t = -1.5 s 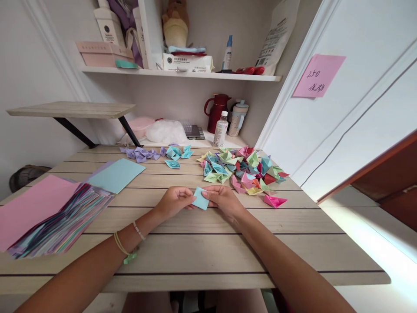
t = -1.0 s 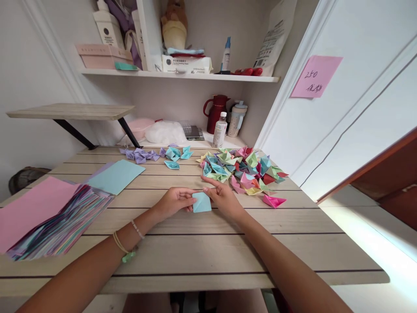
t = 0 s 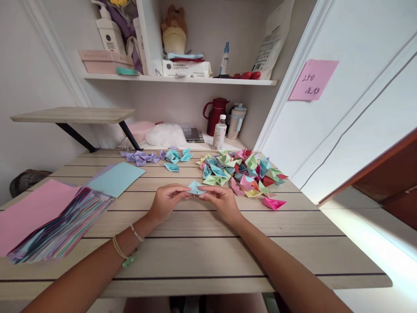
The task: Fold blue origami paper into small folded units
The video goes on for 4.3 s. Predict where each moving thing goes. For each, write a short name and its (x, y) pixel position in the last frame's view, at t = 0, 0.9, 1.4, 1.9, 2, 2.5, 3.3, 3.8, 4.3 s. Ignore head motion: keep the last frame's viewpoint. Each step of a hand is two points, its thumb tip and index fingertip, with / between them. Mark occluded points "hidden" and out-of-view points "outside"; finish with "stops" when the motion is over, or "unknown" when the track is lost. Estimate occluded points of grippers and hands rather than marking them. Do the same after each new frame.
light blue origami boat: (195, 189) (196, 192) (192, 204) (195, 195) (195, 194) (194, 191) (197, 199) stops
left hand: (189, 195)/(191, 191) (193, 196)/(194, 190) (195, 196)/(193, 201) (196, 198)/(195, 198) (194, 197)/(195, 197) (193, 196)/(195, 196) (195, 197)/(200, 200) (198, 200)/(202, 190) (195, 202)/(204, 201)
right hand: (202, 196)/(199, 189) (204, 191)/(201, 190) (197, 198)/(196, 196) (202, 193)/(199, 184) (202, 192)/(199, 183) (199, 198)/(196, 186) (200, 198)/(194, 192) (202, 198)/(196, 193) (199, 201)/(197, 199)

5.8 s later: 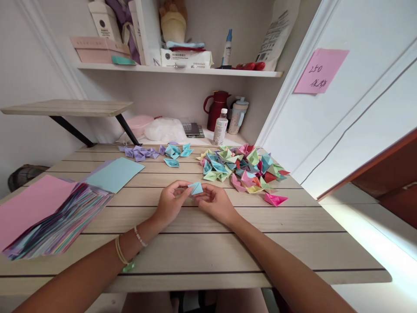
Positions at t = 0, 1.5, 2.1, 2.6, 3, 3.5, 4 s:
left hand: (193, 190)/(192, 186) (195, 196)/(196, 187) (194, 195)/(194, 186) (193, 198)/(198, 188) (194, 203)/(201, 193) (193, 202)/(201, 191) (195, 205)/(204, 196)
right hand: (197, 201)/(193, 191) (202, 199)/(196, 183) (202, 199)/(196, 185) (199, 194)/(198, 184) (201, 195)/(200, 186) stops

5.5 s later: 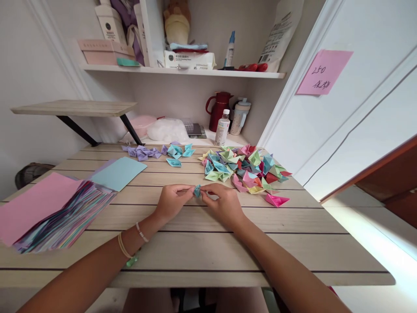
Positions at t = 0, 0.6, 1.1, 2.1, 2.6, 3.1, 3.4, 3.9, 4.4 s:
light blue origami boat: (197, 191) (198, 191) (198, 196) (200, 205) (202, 196) (200, 197) (201, 198) (199, 193) (202, 188)
left hand: (193, 191)/(196, 189) (192, 189)/(194, 189) (196, 195)/(201, 194) (197, 199)/(200, 202) (201, 196)/(202, 190) (200, 194)/(202, 188) (199, 193)/(202, 190) (198, 190)/(200, 185) (200, 195)/(201, 183)
right hand: (204, 194)/(199, 190) (206, 194)/(201, 189) (204, 199)/(198, 196) (204, 206)/(201, 206) (203, 194)/(205, 197) (207, 203)/(199, 196) (205, 201)/(201, 195) (203, 197)/(204, 195) (207, 191)/(204, 189)

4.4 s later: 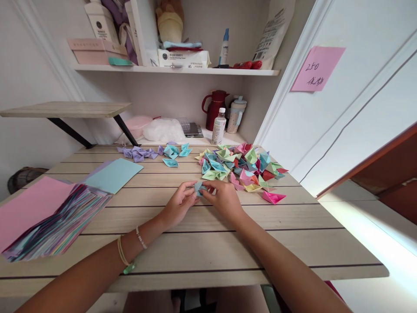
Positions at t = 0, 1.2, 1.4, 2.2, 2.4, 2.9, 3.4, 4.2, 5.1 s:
light blue origami boat: (199, 188) (193, 197) (197, 200) (196, 199) (199, 200) (197, 201) (195, 193) (196, 187) (194, 184)
left hand: (197, 195)/(198, 184) (193, 188)/(200, 191) (196, 191)/(203, 194) (194, 189)/(202, 189) (196, 191)/(204, 191) (197, 191)/(204, 191) (188, 183)/(199, 186) (195, 190)/(198, 191) (190, 186)/(189, 187)
right hand: (203, 191)/(201, 189) (197, 199)/(196, 197) (198, 199)/(199, 197) (198, 197)/(195, 195) (204, 202)/(195, 195) (202, 199)/(200, 201) (195, 202)/(194, 194) (199, 190)/(198, 186) (199, 191)/(200, 184)

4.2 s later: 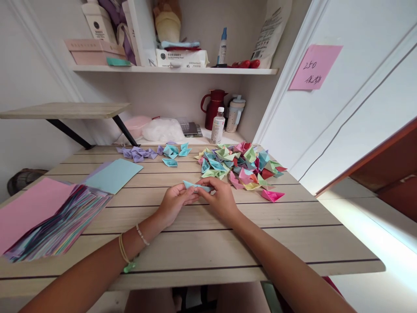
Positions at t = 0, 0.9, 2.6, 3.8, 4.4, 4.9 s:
light blue origami boat: (195, 186) (193, 183) (170, 151) stops
light blue paper sheet: (114, 175) (114, 175) (114, 175) (166, 165) (193, 179) (192, 190)
light blue paper sheet: hidden hidden hidden (177, 163) (224, 188) (228, 167)
magenta origami boat: (272, 196) (272, 196) (272, 196) (350, 231) (352, 235) (352, 235)
left hand: (195, 189)/(198, 190) (190, 186)/(189, 186) (154, 170)/(154, 160) (156, 161)/(153, 161) (184, 172)/(182, 169) (185, 180)/(178, 171)
right hand: (198, 189)/(198, 185) (199, 190)/(200, 183) (201, 148)/(198, 144) (259, 158)/(257, 160) (212, 176)/(211, 172) (230, 166)/(224, 166)

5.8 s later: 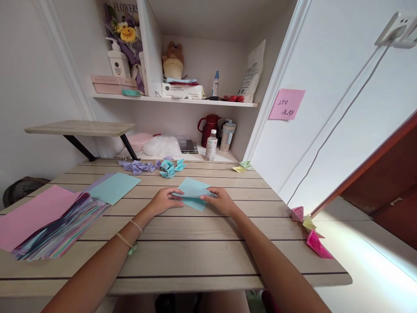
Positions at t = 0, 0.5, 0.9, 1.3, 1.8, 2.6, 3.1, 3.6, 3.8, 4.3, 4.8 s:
light blue paper sheet: (192, 197) (192, 180) (203, 192) (200, 197) (194, 213) (195, 205) (195, 206) (196, 207) stops
left hand: (184, 206)/(184, 195) (179, 188)/(179, 185) (192, 203)/(189, 188) (188, 198)/(186, 199) (180, 195)/(182, 199) (193, 204)/(190, 205) stops
right hand: (201, 198)/(202, 199) (208, 190)/(219, 178) (216, 181)/(207, 182) (209, 193)/(205, 189) (217, 191)/(204, 191) (197, 197)/(199, 188) (200, 197)/(206, 181) (199, 197)/(206, 182) (199, 197)/(206, 182) (200, 197)/(204, 181) (198, 198)/(197, 190)

